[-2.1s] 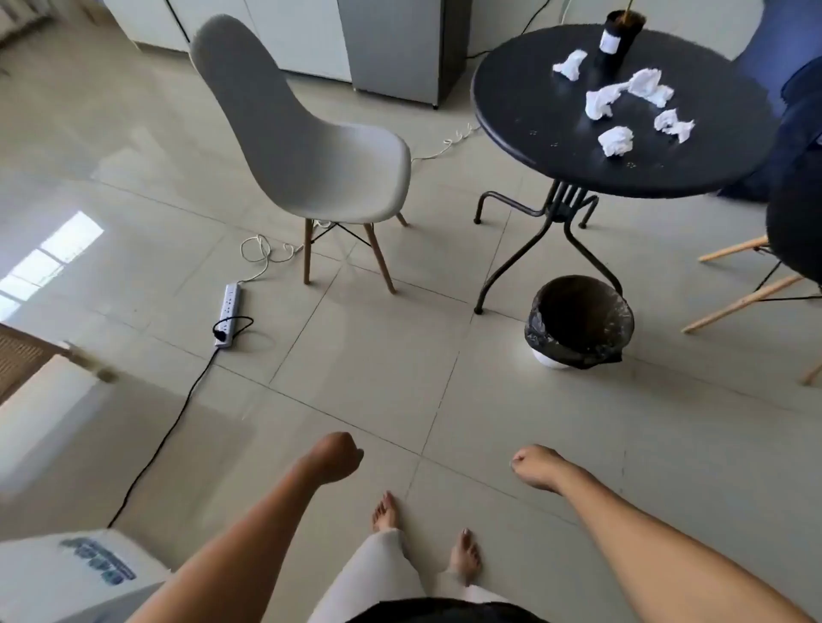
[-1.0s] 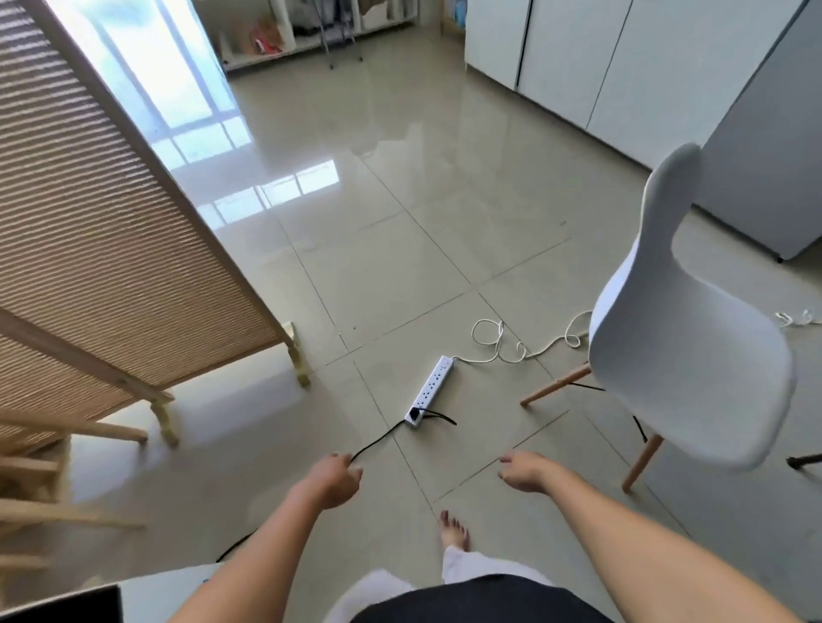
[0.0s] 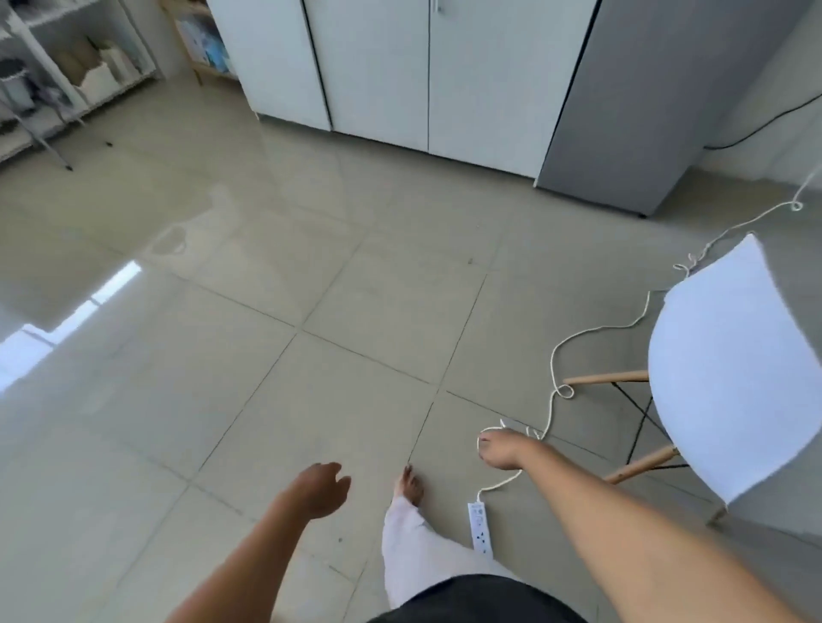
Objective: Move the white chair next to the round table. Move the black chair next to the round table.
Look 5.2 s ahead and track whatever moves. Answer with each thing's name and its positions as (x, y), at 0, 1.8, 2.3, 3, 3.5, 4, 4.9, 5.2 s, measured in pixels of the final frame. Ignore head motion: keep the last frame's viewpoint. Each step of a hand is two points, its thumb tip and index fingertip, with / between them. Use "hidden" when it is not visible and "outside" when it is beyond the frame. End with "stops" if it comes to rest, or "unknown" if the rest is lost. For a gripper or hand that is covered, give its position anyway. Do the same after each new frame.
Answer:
white chair: (732, 372) (732, 372) (724, 406) (806, 427) outside outside outside outside
left hand: (348, 464)/(338, 452) (771, 237)/(727, 247) (724, 275)/(727, 294) outside outside outside outside outside
right hand: (486, 435)/(482, 433) outside (784, 406)/(782, 423) outside outside outside outside outside

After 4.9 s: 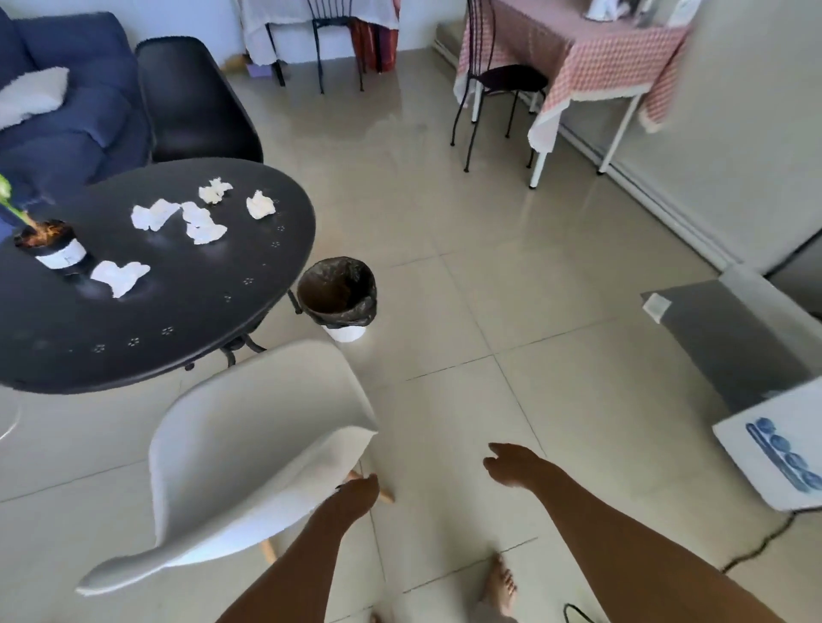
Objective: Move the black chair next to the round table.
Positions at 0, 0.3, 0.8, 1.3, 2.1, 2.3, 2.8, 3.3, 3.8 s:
left hand: (372, 474)/(383, 497) (493, 393)/(477, 406) (495, 291)/(476, 300) (460, 194)/(445, 204) (367, 127)/(356, 140) (350, 116)/(341, 130) (317, 94)/(311, 109) (273, 92)/(271, 107) (245, 82)/(253, 82)
right hand: (488, 454)/(492, 439) (601, 425)/(596, 423) (587, 310)/(584, 319) (534, 199)/(534, 210) (413, 111)/(414, 121) (400, 99)/(402, 110) (352, 72)/(354, 78) (290, 67)/(291, 64) (237, 68)/(239, 70)

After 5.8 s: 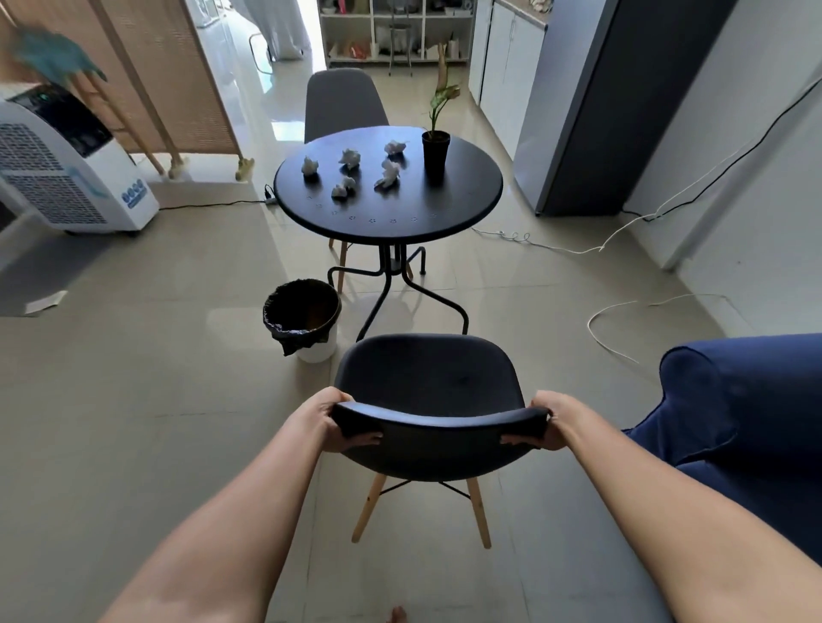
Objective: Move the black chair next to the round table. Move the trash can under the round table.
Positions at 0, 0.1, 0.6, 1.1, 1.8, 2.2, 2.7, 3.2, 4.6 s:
black chair with wooden legs: (430, 405) (430, 394) (421, 346) (419, 346) (430, 339) stops
left hand: (363, 414)/(361, 423) (363, 396)/(362, 402) (373, 345)/(375, 351) (376, 336)/(378, 348) (171, 622)/outside outside (52, 407)/(61, 417) (74, 262)/(71, 268) (285, 141)/(283, 146)
right hand: (519, 419)/(512, 421) (508, 405)/(508, 408) (498, 338)/(494, 340) (503, 329)/(496, 336) (333, 510)/(341, 522) (228, 506)/(235, 516) (182, 348)/(181, 356) (169, 259)/(161, 259) (273, 176)/(282, 188)

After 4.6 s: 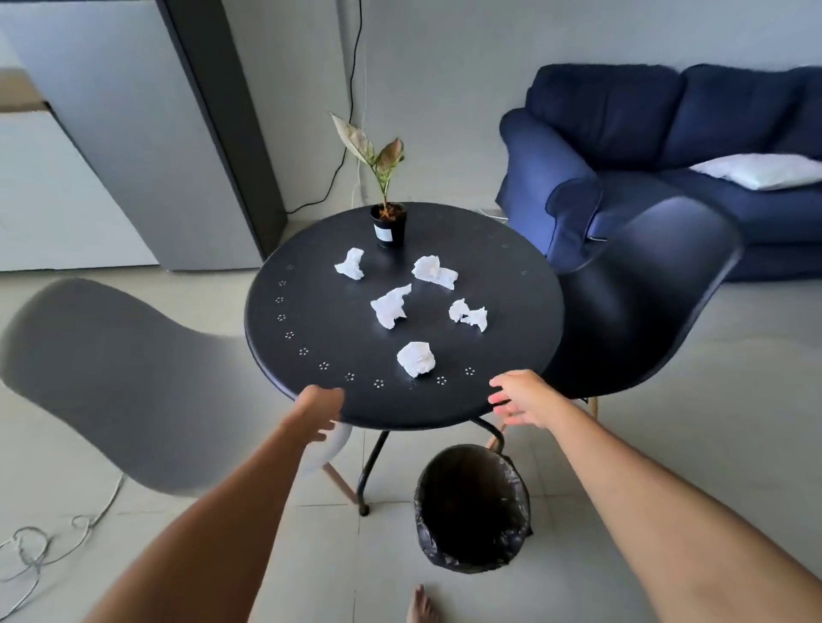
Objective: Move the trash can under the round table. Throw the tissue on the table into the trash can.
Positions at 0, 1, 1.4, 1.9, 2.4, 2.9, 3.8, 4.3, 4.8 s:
crumpled white tissue: (390, 306) (395, 322) (406, 305) (436, 393) (469, 487) (469, 489) hidden hidden hidden
crumpled white tissue: (467, 315) (461, 310) (473, 323) (565, 461) (511, 523) (474, 509) hidden hidden hidden
left hand: (338, 398)/(344, 409) (382, 322)/(401, 318) (393, 302)/(402, 304) (486, 421)/(503, 421) (470, 486)/(471, 476) (474, 488)/(476, 474) (490, 421)/(485, 416) (363, 279)/(360, 274) (356, 276)/(361, 266)
right hand: (494, 384)/(490, 387) (481, 324)/(454, 312) (491, 336)/(478, 340) (575, 474)/(568, 463) (514, 541)/(506, 514) (498, 520)/(495, 497) (552, 454)/(553, 447) (446, 296)/(453, 282) (426, 277)/(415, 264)

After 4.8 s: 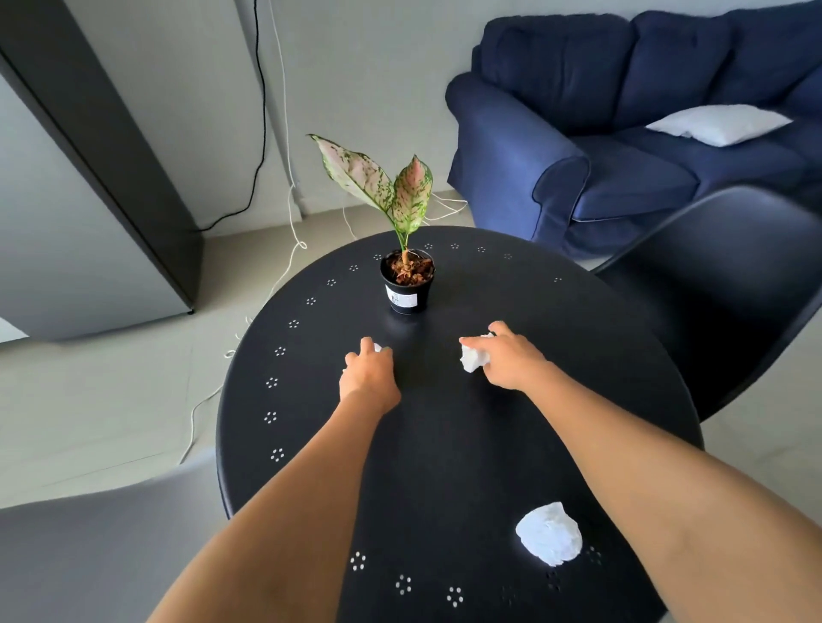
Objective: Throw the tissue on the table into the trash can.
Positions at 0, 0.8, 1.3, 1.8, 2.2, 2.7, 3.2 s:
crumpled white tissue: (376, 349) (642, 507) outside outside hidden hidden hidden
crumpled white tissue: (475, 355) (765, 610) outside outside hidden hidden hidden
left hand: (385, 381)/(384, 358) (609, 503)/(627, 488) outside outside/(595, 613) outside/(618, 606) outside (506, 606)/(468, 534)
right hand: (492, 364)/(462, 341) (769, 611)/(784, 620) outside outside outside outside (544, 573)/(524, 502)

